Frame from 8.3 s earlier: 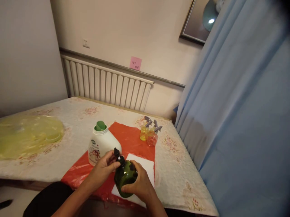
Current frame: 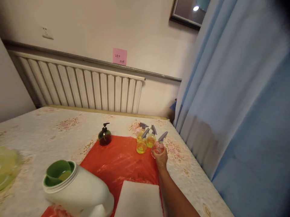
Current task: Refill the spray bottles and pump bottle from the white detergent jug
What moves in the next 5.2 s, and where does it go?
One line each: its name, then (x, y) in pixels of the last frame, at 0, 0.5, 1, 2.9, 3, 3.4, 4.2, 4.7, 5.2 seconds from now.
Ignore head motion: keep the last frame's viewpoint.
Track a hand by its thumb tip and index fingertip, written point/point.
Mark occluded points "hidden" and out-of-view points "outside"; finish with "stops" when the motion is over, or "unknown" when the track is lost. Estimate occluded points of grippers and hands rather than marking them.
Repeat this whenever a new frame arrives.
pink clear spray bottle: (158, 150) (158, 166) outside outside outside outside outside outside outside
grey trigger spray head: (163, 137) (165, 145) (148, 203) outside outside outside outside outside outside
right hand: (154, 150)/(162, 146) (156, 169)/(163, 154) outside outside outside outside outside outside outside

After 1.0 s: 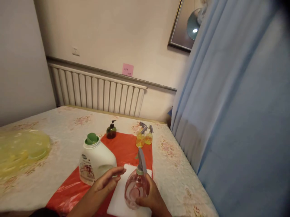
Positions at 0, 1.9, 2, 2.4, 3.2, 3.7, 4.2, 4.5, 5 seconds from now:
pink clear spray bottle: (136, 190) (126, 209) (126, 209) (124, 209) (121, 214) (122, 215) (122, 215) stops
grey trigger spray head: (141, 162) (129, 176) (130, 176) (127, 179) (125, 189) (128, 187) (129, 186) (129, 177) (118, 166)
left hand: (118, 177)/(123, 170) (127, 189)/(132, 180) (126, 191)/(131, 180) (113, 187)/(117, 180) (128, 199)/(128, 188) (125, 197)/(130, 186) (126, 199)/(129, 187) (125, 190)/(128, 180) (118, 181)/(120, 167)
right hand: (135, 201)/(136, 173) outside/(128, 183) outside/(128, 183) outside/(128, 185) outside/(126, 189) outside/(126, 189) outside/(126, 186) outside/(121, 191) outside/(123, 196)

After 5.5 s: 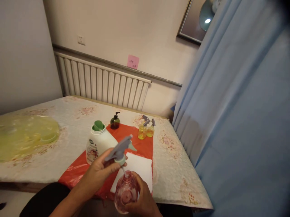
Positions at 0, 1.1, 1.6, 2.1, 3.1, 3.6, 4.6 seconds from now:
pink clear spray bottle: (126, 193) (129, 142) (117, 127) (113, 125) (111, 124) (111, 123) (110, 122)
grey trigger spray head: (120, 151) hidden hidden hidden (60, 175) (59, 174) (58, 174)
right hand: (124, 211)/(127, 174) (125, 149)/(128, 133) (120, 134)/(117, 120) (120, 130)/(113, 118) (119, 128)/(111, 117) (120, 127)/(111, 116) (119, 124)/(110, 115)

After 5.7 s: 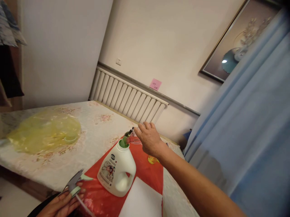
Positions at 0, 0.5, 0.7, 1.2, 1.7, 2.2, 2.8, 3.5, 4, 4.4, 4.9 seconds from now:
pink clear spray bottle: (135, 137) (134, 137) (134, 137) (133, 137) (136, 141) (141, 154) (149, 191) (146, 203) (145, 210) (144, 216) (145, 216)
grey trigger spray head: (75, 183) (75, 182) (75, 182) (76, 182) (74, 184) (83, 175) (116, 152) (140, 171) (142, 177) (145, 176) (149, 175)
left hand: (73, 191)/(79, 177) (75, 192)/(79, 177) (76, 191)/(79, 175) (75, 190)/(78, 174) (75, 193)/(78, 177) (88, 187)/(89, 177) (124, 161)/(121, 151) (143, 183)/(142, 173) (147, 191)/(145, 177) (147, 188)/(146, 175) (150, 186)/(148, 176)
right hand: (144, 142)/(136, 131) (141, 140)/(134, 131) (141, 140)/(134, 131) (140, 139)/(134, 131) (143, 147)/(136, 134) (140, 166)/(143, 145) (147, 208)/(150, 174) outside/(147, 182) outside/(146, 186) outside/(144, 189) outside/(145, 189)

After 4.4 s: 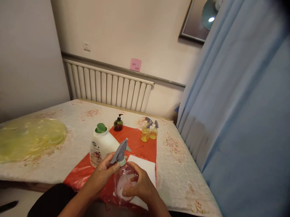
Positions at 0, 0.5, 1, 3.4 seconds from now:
pink clear spray bottle: (126, 183) (127, 183) (127, 182) (112, 130)
grey trigger spray head: (121, 153) (124, 151) (125, 151) (113, 121)
right hand: (122, 197)/(126, 163) (124, 196)/(128, 163) (124, 196)/(128, 163) (110, 133)/(115, 124)

